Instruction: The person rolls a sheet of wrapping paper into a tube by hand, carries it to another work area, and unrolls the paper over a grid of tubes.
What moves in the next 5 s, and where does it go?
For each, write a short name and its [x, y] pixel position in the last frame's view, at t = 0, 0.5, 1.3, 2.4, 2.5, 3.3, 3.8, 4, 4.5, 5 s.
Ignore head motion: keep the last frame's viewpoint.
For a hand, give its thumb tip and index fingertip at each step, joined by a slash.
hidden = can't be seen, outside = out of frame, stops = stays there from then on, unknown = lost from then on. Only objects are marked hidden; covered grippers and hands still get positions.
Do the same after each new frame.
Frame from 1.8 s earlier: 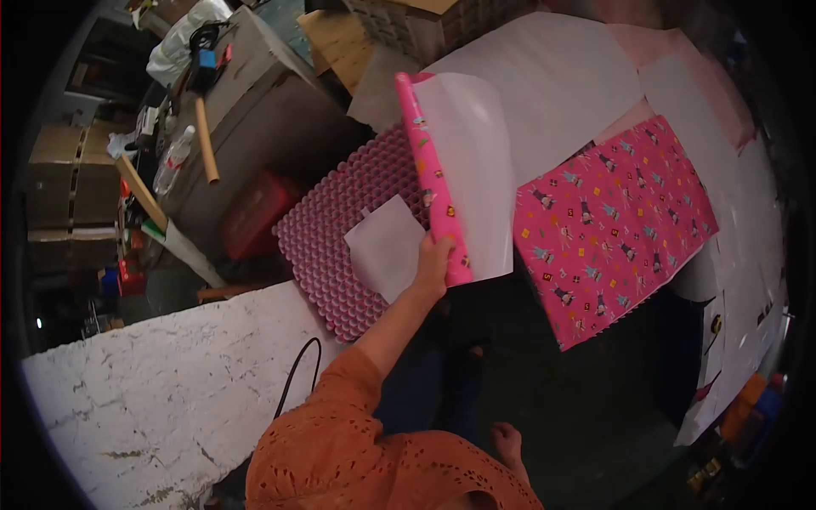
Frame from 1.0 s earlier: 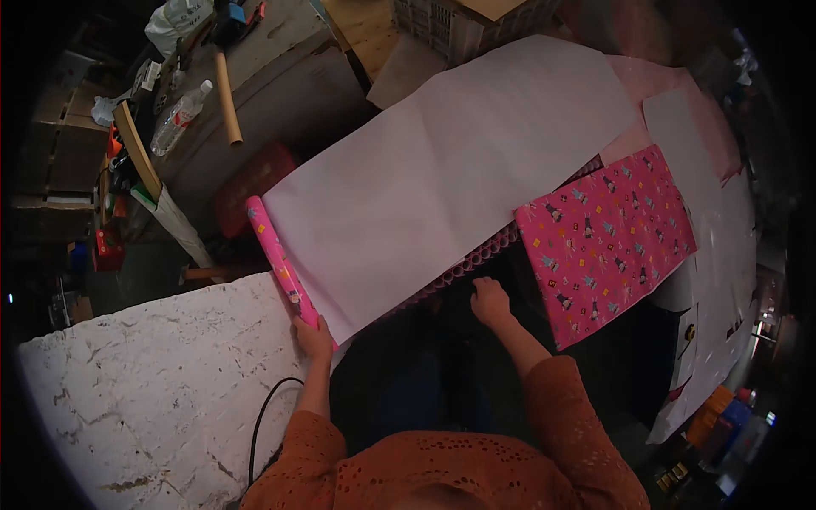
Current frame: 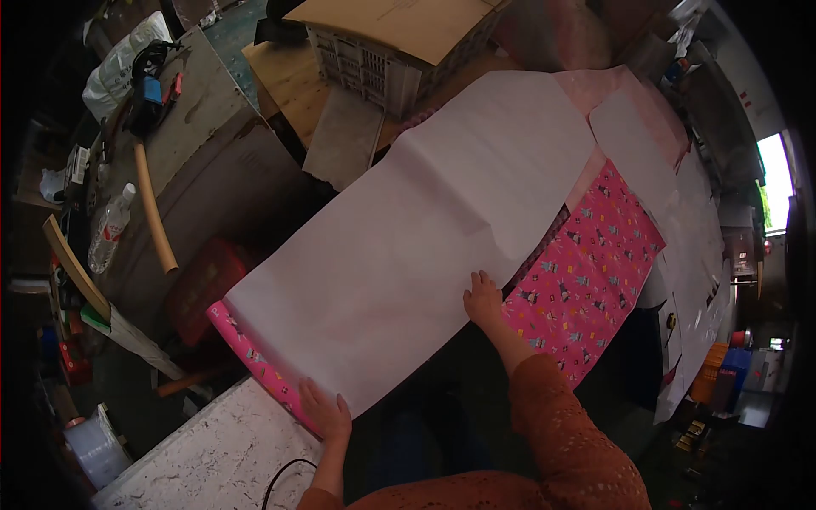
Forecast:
long pink wrapping paper with white back and rolled end: [408, 249] [412, 227] [448, 197] [373, 265] [370, 271] [400, 260] [428, 236] [436, 230] [449, 201] [478, 188]
left hand: [338, 397]/[309, 381] [336, 346]/[313, 323] [346, 333]/[322, 309] [291, 386]/[269, 372] [292, 393]/[271, 379] [296, 385]/[278, 361] [319, 375]/[304, 349] [349, 359]/[335, 330] [367, 341]/[347, 314] [398, 211]/[386, 194]
right hand: [467, 293]/[476, 273] [491, 230]/[500, 208] [502, 217]/[510, 194] [496, 243]/[488, 215] [491, 245]/[484, 216] [483, 251]/[484, 223] [482, 257]/[487, 223] [486, 253]/[494, 221] [480, 246]/[488, 218] [488, 240]/[495, 217]

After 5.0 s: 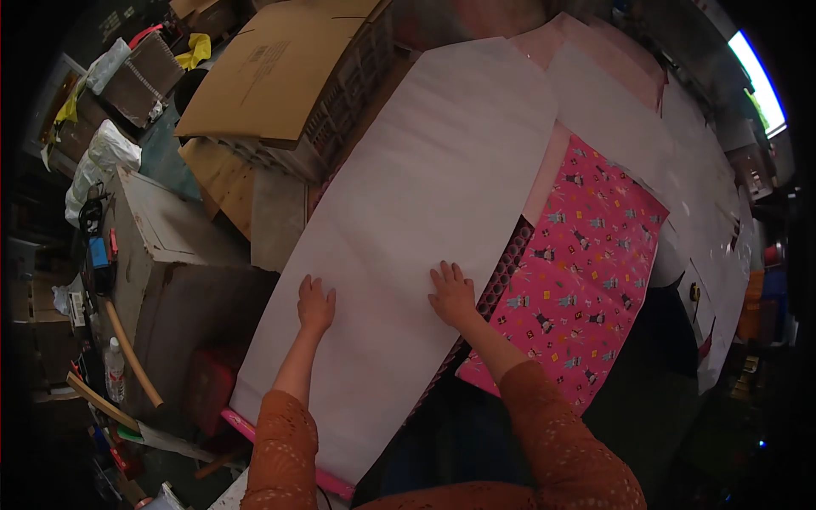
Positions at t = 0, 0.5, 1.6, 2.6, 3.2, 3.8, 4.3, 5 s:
long pink wrapping paper with white back and rolled end: [402, 249] [415, 237] [411, 236] [412, 239] [419, 232] [419, 232] [419, 232] [396, 290]
flat pink cartoon-print paper sheet: [578, 270] [578, 270] [578, 270] [573, 269] [583, 272] [583, 278] [564, 277] [572, 300]
left hand: [332, 294]/[316, 279] [329, 181]/[319, 188] [344, 191]/[336, 172] [424, 252]/[427, 219] [443, 262]/[452, 227] [460, 312]/[474, 278] [468, 347]/[488, 319] [437, 458]/[438, 437]
right hand: [433, 298]/[435, 270] [458, 265]/[465, 236] [439, 278]/[453, 250] [516, 275]/[538, 257] [529, 288]/[549, 266] [568, 330]/[590, 316] [610, 353]/[612, 358] [539, 478]/[548, 472]

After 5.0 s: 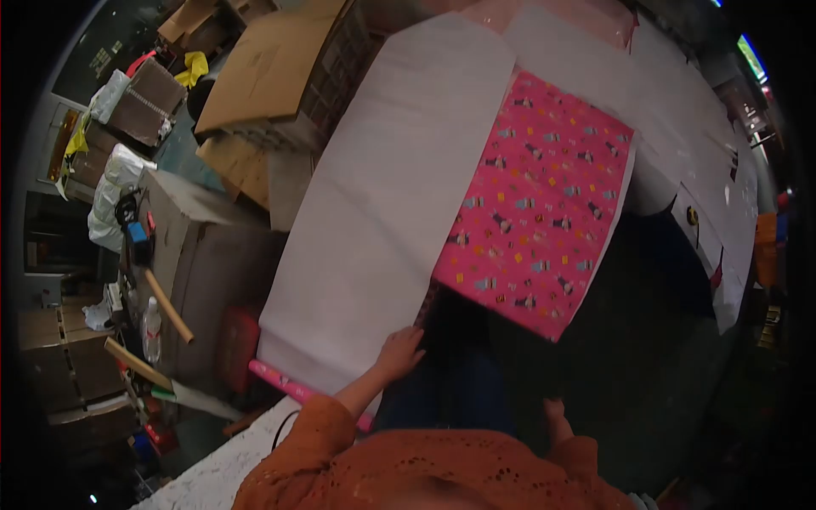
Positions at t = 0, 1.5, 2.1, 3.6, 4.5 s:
long pink wrapping paper with white back and rolled end: [380, 217] [374, 239] [380, 223] [376, 212] [376, 212]
left hand: [423, 356]/[422, 334] [397, 386]/[394, 362] [393, 375]/[390, 348] [386, 374]/[383, 347] [404, 363]/[404, 334]
right hand: [545, 400]/[554, 395] [522, 392]/[524, 383] [534, 401]/[537, 393] [536, 394]/[538, 386] [513, 362]/[520, 344]

